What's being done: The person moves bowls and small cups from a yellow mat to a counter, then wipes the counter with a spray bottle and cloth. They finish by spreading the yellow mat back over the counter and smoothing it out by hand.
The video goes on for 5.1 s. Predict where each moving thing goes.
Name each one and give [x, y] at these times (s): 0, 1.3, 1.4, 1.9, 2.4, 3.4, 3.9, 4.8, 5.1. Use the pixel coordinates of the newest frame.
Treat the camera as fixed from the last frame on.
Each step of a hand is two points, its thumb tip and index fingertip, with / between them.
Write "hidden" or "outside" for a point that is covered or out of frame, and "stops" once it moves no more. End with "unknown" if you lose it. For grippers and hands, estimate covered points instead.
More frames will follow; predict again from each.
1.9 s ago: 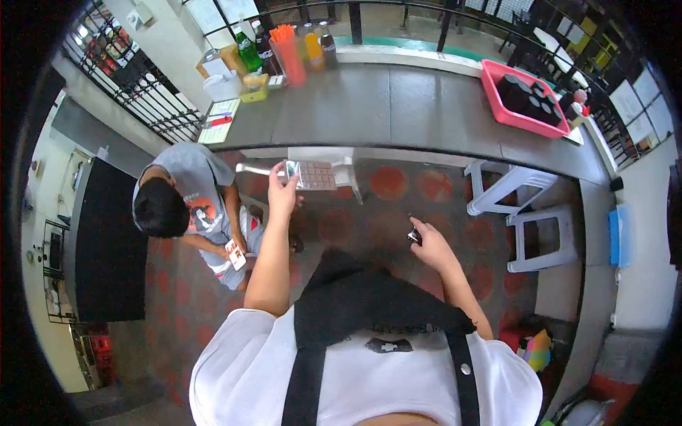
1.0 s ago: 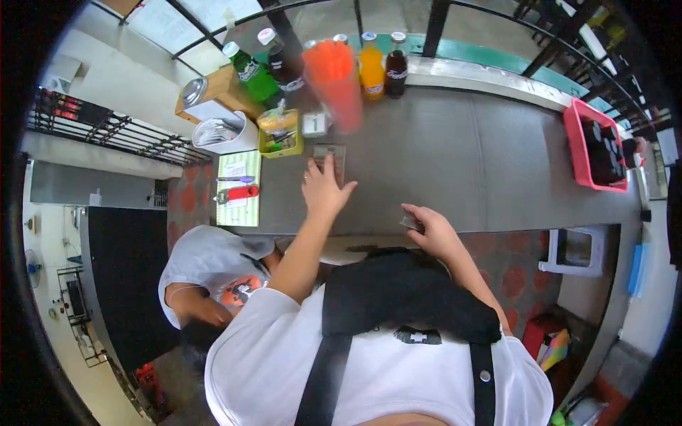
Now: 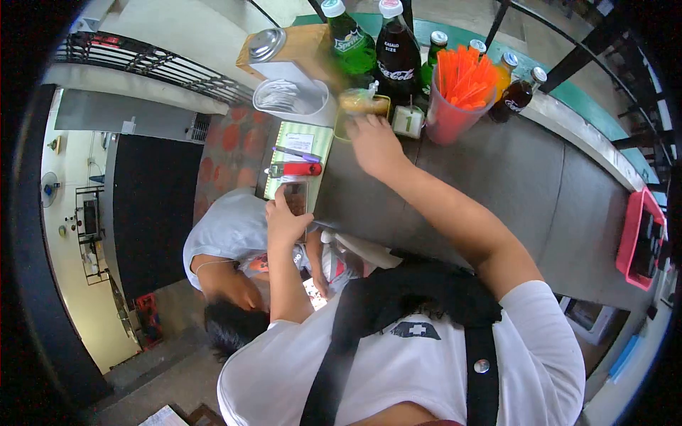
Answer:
calculator: [294, 196] [302, 158] [302, 158] [297, 169] [297, 169] [306, 178] [367, 293] hidden hidden
red-handled bottle opener: [295, 168] [344, 166] [347, 170] [305, 179] [275, 165] [276, 175] [276, 175] hidden hidden
purple pen: [298, 153] [337, 158] [341, 160] [303, 173] hidden hidden hidden hidden hidden
left hand: [307, 215]/[281, 183] [310, 174]/[290, 146] [311, 175]/[290, 145] [314, 175]/[319, 172] [280, 160]/[270, 157] [322, 169]/[312, 150] [503, 296]/[514, 297] outside outside
right hand: [356, 133]/[353, 121] [350, 181]/[347, 147] [352, 186]/[349, 152] [325, 198]/[318, 173] [364, 128]/[365, 126] [365, 132]/[357, 119] [523, 339]/[526, 332] outside outside

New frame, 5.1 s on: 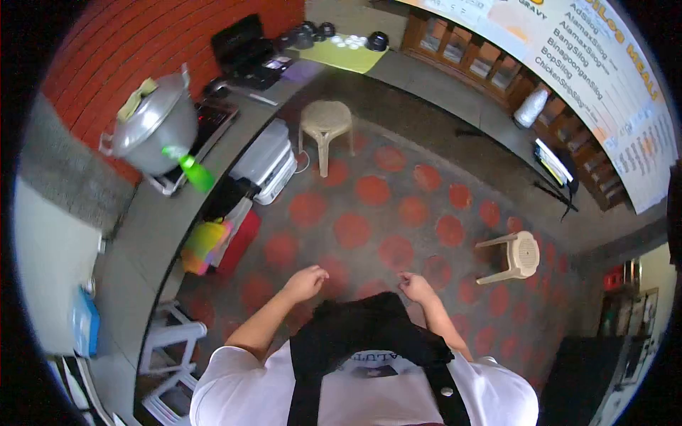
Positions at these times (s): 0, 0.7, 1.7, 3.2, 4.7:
large black bowl: [377, 42] [377, 42] [375, 34] [465, 93] [474, 87]
large black bowl: hidden hidden [374, 31] [388, 40] hidden
left hand: [322, 276]/[325, 274] [343, 130]/[345, 130] [358, 57]/[360, 55] [384, 32]/[385, 37] outside
right hand: [398, 285]/[401, 274] [391, 103]/[389, 101] [377, 33]/[380, 22] [472, 92]/[474, 95] [472, 61]/[476, 57]

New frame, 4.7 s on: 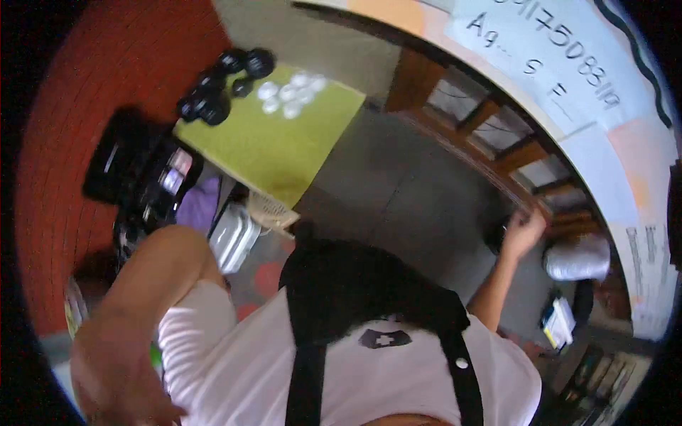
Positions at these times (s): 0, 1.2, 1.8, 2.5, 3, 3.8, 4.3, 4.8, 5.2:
stack of white sauce dishes: [267, 92] [267, 92] [267, 92] [267, 92] [268, 90] [273, 95] [286, 142] [277, 133] [276, 143]
small white cups: [305, 96] [305, 100] [286, 110] [285, 104] [284, 100] [277, 118] [293, 119] [291, 124] [287, 130]
right hand: [520, 209]/[532, 200] [304, 107]/[312, 92] [291, 113]/[288, 98] [289, 102]/[286, 93] [280, 110]/[290, 97] [278, 125]/[283, 115] [287, 118]/[299, 110] [294, 124]/[311, 114] [290, 124]/[302, 118]

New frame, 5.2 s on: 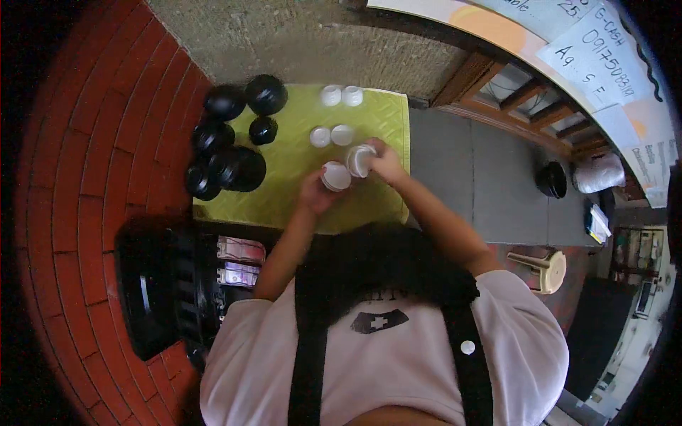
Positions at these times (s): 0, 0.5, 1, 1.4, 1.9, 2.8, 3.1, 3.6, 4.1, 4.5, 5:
stack of white sauce dishes: [336, 177] [327, 191] [330, 194] [335, 185] [335, 193] [328, 185] [317, 187] [360, 191] [466, 205] [529, 213] [543, 201]
small white cups: [360, 161] [335, 207] [335, 224] [347, 203] [335, 189] [327, 181] [316, 183] [363, 179] [477, 201] [542, 213] [557, 213]
small white cup: [321, 136] [321, 136] [321, 136] [321, 136] [321, 136] [320, 135] [335, 147] [365, 174] hidden hidden hidden
left hand: [323, 168]/[340, 158] [314, 177]/[337, 168] [312, 178]/[335, 176] [319, 174]/[338, 170] [312, 178]/[336, 170] [304, 171]/[324, 164] [294, 177]/[313, 169] [345, 166]/[368, 161] [471, 188]/[483, 190] [536, 201]/[537, 203] [547, 198]/[548, 198]
right hand: [360, 153]/[364, 141] [329, 182]/[327, 169] [339, 202]/[332, 184] [345, 195]/[342, 183] [330, 146]/[327, 133] [317, 144]/[311, 127] [324, 149]/[318, 136] [374, 190]/[381, 178] [489, 216]/[494, 186] [546, 222]/[552, 204] [564, 216]/[565, 203]

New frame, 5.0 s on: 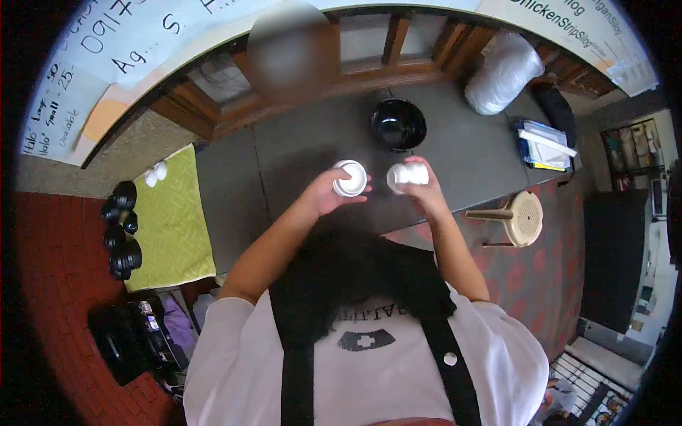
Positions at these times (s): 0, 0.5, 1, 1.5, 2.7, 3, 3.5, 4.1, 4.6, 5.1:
stack of white sauce dishes: [348, 178] [362, 149] [344, 150] stops
short stack of white cups: [151, 178] [151, 178] [151, 178] [151, 178] hidden hidden [228, 215] [338, 199] [339, 185] [348, 185]
short stack of white cups: [161, 170] [161, 170] [161, 170] [161, 170] [169, 164] [174, 173] [232, 218] [361, 197] [364, 190] [366, 185]
left hand: [348, 172]/[364, 166] [350, 145]/[350, 136] [339, 153]/[328, 142] [157, 172]/[151, 164] [171, 166]/[167, 158] [175, 176]/[169, 163] [224, 208]/[232, 195] [336, 188]/[348, 183] [332, 176]/[329, 172] [345, 179]/[339, 173]
right hand: [400, 183]/[405, 157] [397, 189]/[397, 158] [386, 187]/[389, 152] [326, 199]/[323, 172] [232, 221]/[227, 205] [229, 222]/[220, 205] [220, 231]/[208, 202] [353, 214]/[350, 181] [366, 179]/[363, 172] [361, 190]/[352, 166]

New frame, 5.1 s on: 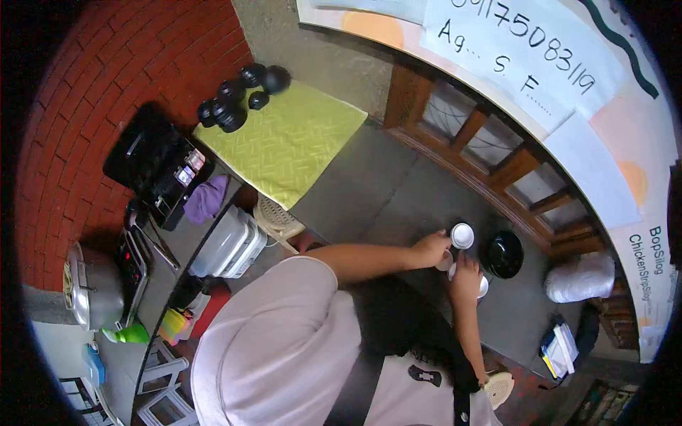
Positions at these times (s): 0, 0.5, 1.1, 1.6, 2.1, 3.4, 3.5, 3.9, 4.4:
stack of small black bowls: [258, 100] [258, 100] [265, 100] [330, 152] [420, 219] [496, 301] stops
left hand: [445, 255]/[445, 246] [315, 119]/[312, 115] [270, 106]/[261, 90] [319, 140]/[334, 131] [411, 221]/[430, 195] [343, 190]/[347, 186] [310, 167]/[313, 164] [216, 117]/[219, 113] [207, 106]/[208, 106]
right hand: [451, 271]/[462, 252] [396, 249]/[404, 229] [313, 199]/[317, 179] [312, 163]/[323, 123] [407, 234]/[445, 196] [535, 287]/[556, 285] [604, 305]/[622, 297] [394, 276]/[404, 271] [400, 300]/[404, 301]

